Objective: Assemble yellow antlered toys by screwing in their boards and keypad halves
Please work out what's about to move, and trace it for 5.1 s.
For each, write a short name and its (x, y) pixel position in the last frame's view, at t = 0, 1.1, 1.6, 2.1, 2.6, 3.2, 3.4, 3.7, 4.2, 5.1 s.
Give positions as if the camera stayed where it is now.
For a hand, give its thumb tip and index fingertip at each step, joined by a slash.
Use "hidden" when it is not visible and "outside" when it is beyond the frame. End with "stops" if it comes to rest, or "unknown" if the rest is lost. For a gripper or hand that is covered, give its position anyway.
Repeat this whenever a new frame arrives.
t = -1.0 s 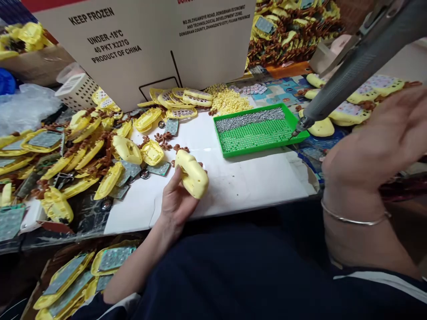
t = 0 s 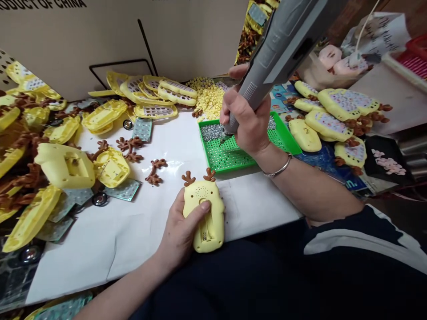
yellow antlered toy, closed: (205, 214) (205, 213) (205, 216) (206, 216) (206, 215) (208, 220) (207, 221) (208, 222) (213, 250) (180, 193)
gray electric screwdriver: (274, 53) hidden hidden (283, 49) (272, 62) hidden hidden hidden (277, 44) hidden
left hand: (212, 198)/(206, 189) (214, 199)/(202, 185) (213, 200)/(203, 186) (214, 199)/(204, 188) (214, 200)/(205, 187) (212, 205)/(207, 190) (211, 203)/(206, 191) (212, 205)/(207, 192) (218, 263)/(227, 237) (181, 193)/(182, 174)

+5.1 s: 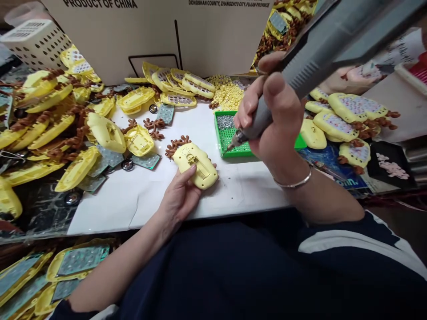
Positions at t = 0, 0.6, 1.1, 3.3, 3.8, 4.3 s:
yellow antlered toy, closed: (195, 165) (197, 167) (199, 166) (199, 165) (204, 183) (204, 187)
gray electric screwdriver: (320, 58) (311, 103) (285, 40) (286, 82) (403, 82) (403, 82)
left hand: (198, 164)/(198, 152) (202, 162)/(200, 148) (202, 164)/(202, 152) (207, 166)/(203, 154) (203, 195)/(201, 179) (203, 197)/(205, 183)
right hand: (265, 73)/(263, 72) (215, 166)/(220, 147) (239, 68)/(246, 68) (211, 161)/(203, 130) (226, 193)/(225, 179) (203, 190)/(202, 187)

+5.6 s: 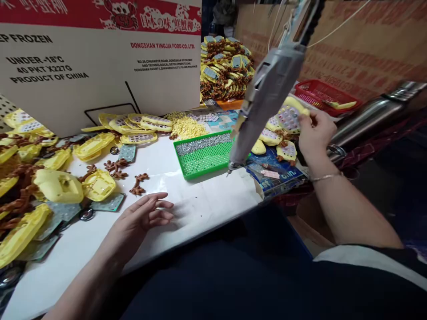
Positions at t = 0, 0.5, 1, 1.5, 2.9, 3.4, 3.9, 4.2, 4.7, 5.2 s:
yellow antlered toy, closed: (297, 106) hidden hidden hidden hidden hidden (258, 114) stops
yellow antlered back shell: (59, 187) (59, 187) (59, 190) (60, 193) outside (5, 211) (51, 223) (129, 218) (132, 222) (132, 222)
green and brown circuit board: hidden hidden hidden hidden (24, 220) (38, 219) (112, 220) (167, 227) (171, 226) (162, 226)
small round black speaker: hidden hidden hidden hidden (74, 192) (108, 191) (118, 195) (154, 206) (186, 216) (184, 206)
left hand: (162, 199)/(167, 195) (151, 178)/(153, 179) (70, 177)/(84, 169) (49, 208)/(82, 185) outside (4, 225)/outside (41, 243)/(36, 235) (121, 223)/(121, 217) (171, 251)/(177, 229) (161, 244)/(170, 234)

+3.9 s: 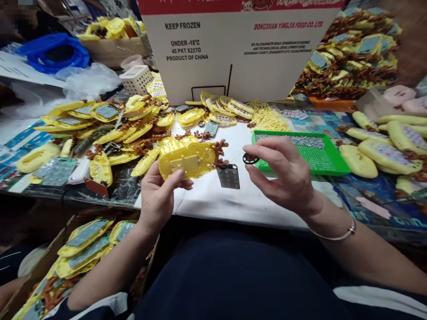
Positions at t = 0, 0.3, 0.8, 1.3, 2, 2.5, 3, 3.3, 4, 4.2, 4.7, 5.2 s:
yellow antlered back shell: (188, 161) (216, 181) (219, 185) (219, 185) (219, 185) (219, 185) (219, 185) (219, 185) (227, 187) stops
green and brown circuit board: (228, 176) (247, 203) (247, 204) (248, 200) (202, 170) (203, 171) (213, 173) (238, 165) (243, 174) (244, 170) (243, 171) (238, 175)
small round black speaker: (250, 158) (255, 180) (261, 203) (260, 193) (228, 185) stops
left hand: (186, 171)/(178, 165) (214, 182)/(207, 177) (235, 224)/(247, 209) (237, 214)/(247, 210) (201, 174)/(191, 174) (201, 174)/(193, 175) (213, 175)/(207, 175) (223, 176)/(222, 171) (229, 186)/(226, 188) (228, 187)/(226, 188) (228, 185)/(225, 187) (225, 190)/(227, 191)
right hand: (250, 165)/(241, 154) (269, 190)/(256, 184) (270, 215)/(259, 207) (261, 194)/(257, 193) (230, 185)/(229, 186) (223, 183)/(225, 190) (211, 193)/(216, 166) (237, 171)/(242, 179) (242, 176)/(242, 177) (242, 173)/(244, 178) (241, 174)/(242, 177) (239, 178)/(240, 181)

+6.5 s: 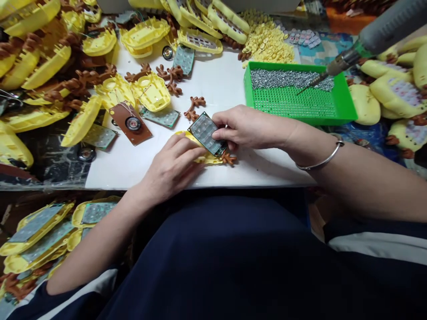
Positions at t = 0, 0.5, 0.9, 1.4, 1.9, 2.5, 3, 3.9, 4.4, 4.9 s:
gray electric screwdriver: (390, 28) (390, 28) (390, 28) (390, 28) (390, 28) (390, 28) hidden outside outside (406, 33)
yellow antlered back shell: (199, 148) (194, 146) (202, 149) (212, 154) (213, 154) (220, 153) (224, 155) stops
green and brown circuit board: (207, 133) (205, 132) (207, 146) (216, 150) (217, 153) (226, 154) (231, 154) stops
left hand: (203, 164)/(209, 152) (196, 162)/(183, 113) (208, 167)/(188, 110) (222, 171)/(190, 110) (222, 172)/(192, 112) (227, 166)/(229, 157) (228, 161)/(232, 154) (226, 162)/(235, 154) (227, 162)/(237, 155) (228, 163)/(234, 157)
right hand: (210, 140)/(222, 140) (208, 140)/(218, 140) (210, 145)/(206, 139) (217, 147)/(211, 143) (215, 148)/(210, 148) (218, 146)/(210, 143) unknown

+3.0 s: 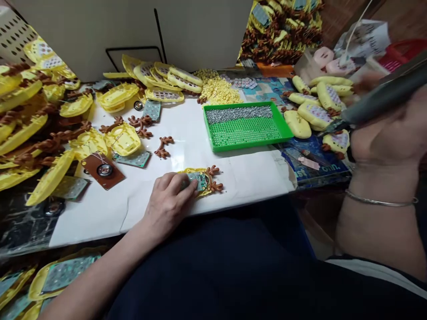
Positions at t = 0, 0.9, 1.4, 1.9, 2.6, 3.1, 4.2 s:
gray electric screwdriver: (387, 96) (259, 46) (256, 50) (270, 99) hidden hidden (269, 41)
yellow antlered back shell: (192, 183) (195, 182) (195, 181) (194, 182) (195, 183) (195, 183) (202, 178)
right hand: outside/(396, 66) (215, 68)/(214, 68) (217, 67)/(216, 77) (213, 75)/(206, 114) unknown

